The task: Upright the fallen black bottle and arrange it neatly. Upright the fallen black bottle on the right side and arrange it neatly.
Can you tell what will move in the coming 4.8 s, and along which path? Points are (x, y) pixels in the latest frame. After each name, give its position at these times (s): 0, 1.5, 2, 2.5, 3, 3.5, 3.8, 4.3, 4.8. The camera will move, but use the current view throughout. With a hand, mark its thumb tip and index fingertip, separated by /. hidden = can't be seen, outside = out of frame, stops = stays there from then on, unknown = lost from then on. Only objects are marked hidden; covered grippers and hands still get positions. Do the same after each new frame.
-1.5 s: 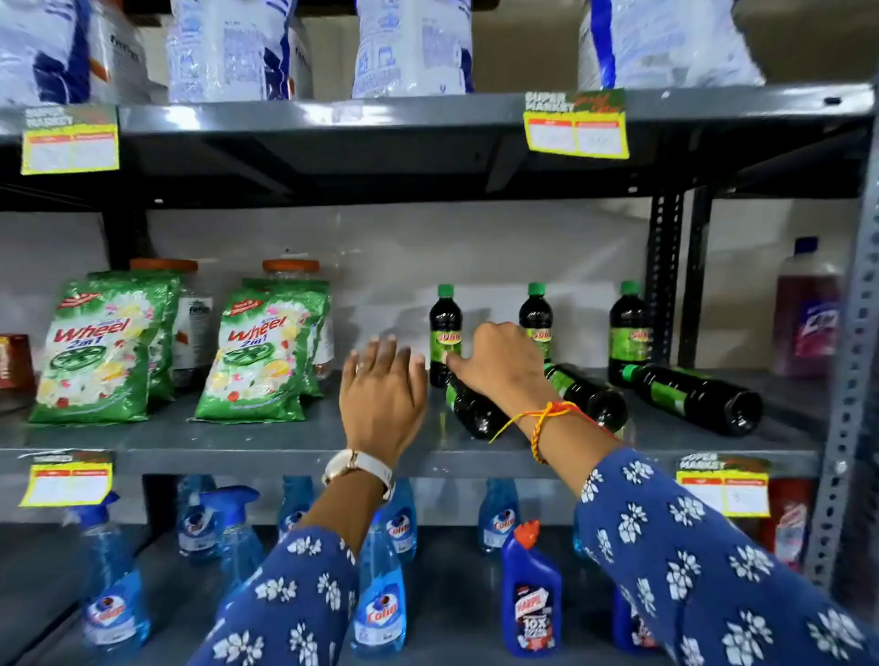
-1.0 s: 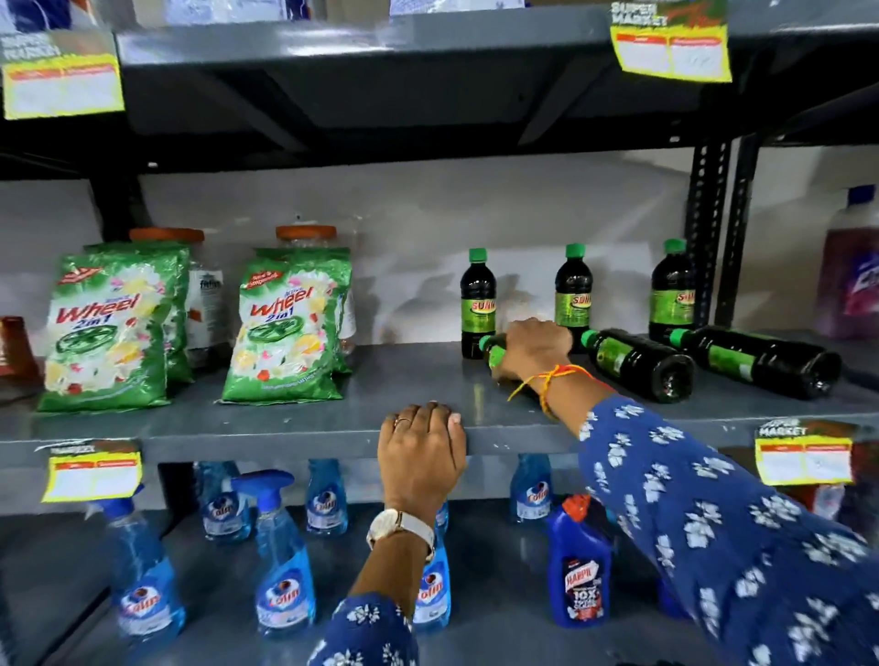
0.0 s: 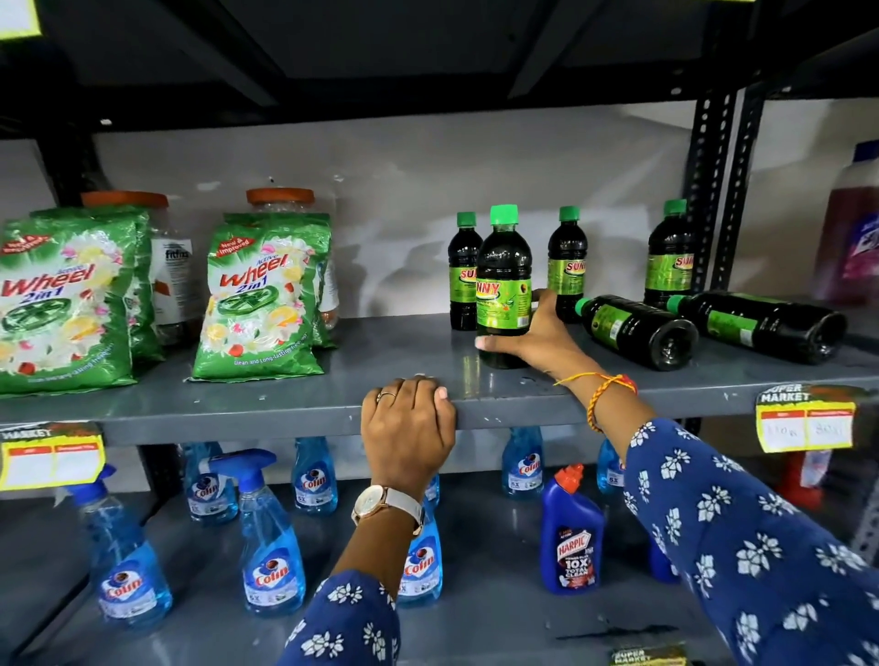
black Sunny bottle with green cap: (636, 331) (636, 331) (636, 331) (643, 324) (632, 283) (636, 282) (626, 283) stops
left hand: (432, 385)/(428, 393) (434, 387)/(427, 406) (430, 371)/(420, 368) (619, 370)/(610, 396) (619, 370)/(607, 381) stops
right hand: (478, 342)/(522, 299) (484, 356)/(516, 327) (527, 311)/(567, 307) (633, 326)/(639, 311) (626, 310)/(657, 309) (616, 322)/(648, 310) (621, 332)/(644, 306) (621, 330)/(624, 311) (618, 337)/(622, 312)

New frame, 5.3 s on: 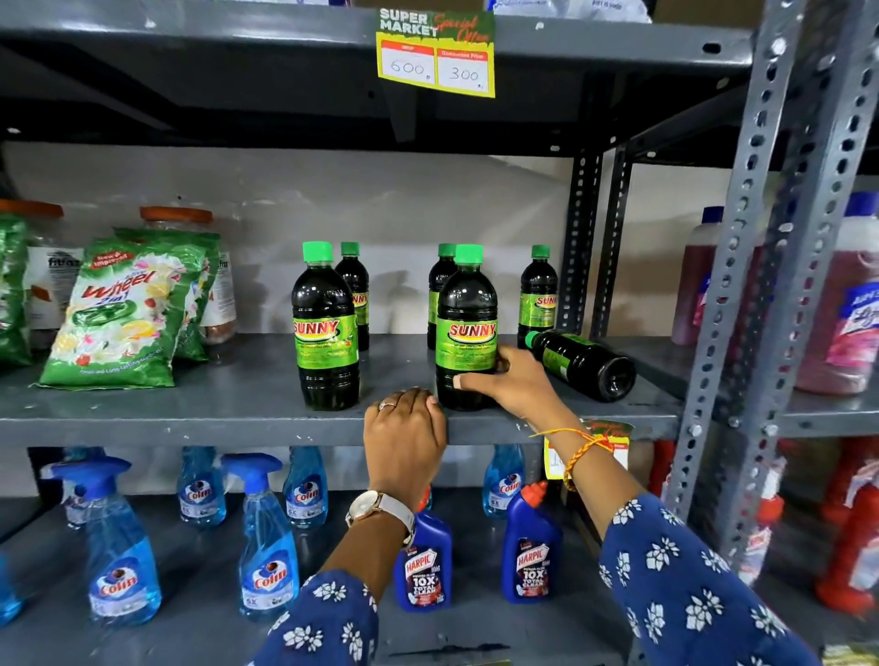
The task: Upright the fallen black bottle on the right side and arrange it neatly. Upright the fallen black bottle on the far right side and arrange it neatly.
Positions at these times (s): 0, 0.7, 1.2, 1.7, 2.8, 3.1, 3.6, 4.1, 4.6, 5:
black Sunny bottle with green cap: (580, 364) (580, 364) (574, 356) (576, 322) (567, 320) (564, 320) (577, 323) (592, 330) stops
left hand: (425, 400)/(425, 414) (427, 398)/(425, 408) (573, 399)/(558, 414) (563, 402)/(556, 412) (561, 405)/(553, 409) (560, 405)/(552, 408) (558, 403)/(553, 412) (560, 404)/(556, 419) (565, 394)/(551, 366) (356, 338)/(267, 316)
right hand: (455, 380)/(463, 356) (453, 376)/(467, 356) (554, 364)/(566, 348) (557, 334)/(579, 319) (550, 353)/(558, 336) (551, 352)/(574, 329) (565, 359)/(569, 346) (584, 370)/(592, 349) (588, 360)/(634, 327) (451, 353)/(502, 310)

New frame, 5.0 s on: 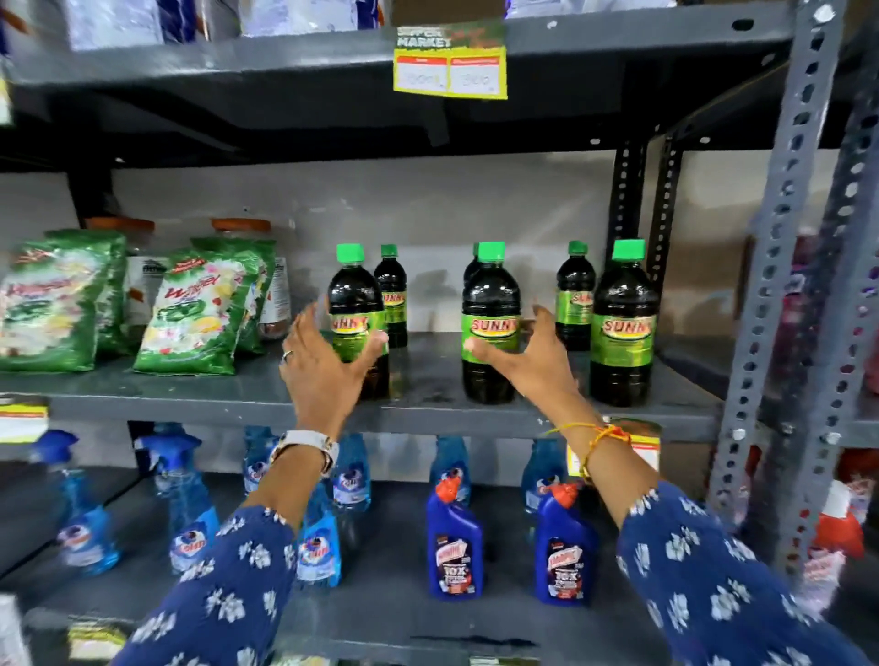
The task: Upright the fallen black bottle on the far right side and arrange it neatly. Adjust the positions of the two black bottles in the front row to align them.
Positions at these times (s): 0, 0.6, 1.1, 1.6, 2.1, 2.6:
left hand: (382, 332)/(307, 311) (385, 370)/(347, 369) (384, 370)/(344, 370) (475, 337)/(413, 288) (517, 381)/(457, 362) (518, 378)/(458, 365)
right hand: (470, 346)/(525, 306) (459, 381)/(480, 358) (455, 383)/(477, 359) (594, 319)/(674, 288) (592, 383)/(601, 361) (600, 380)/(608, 357)

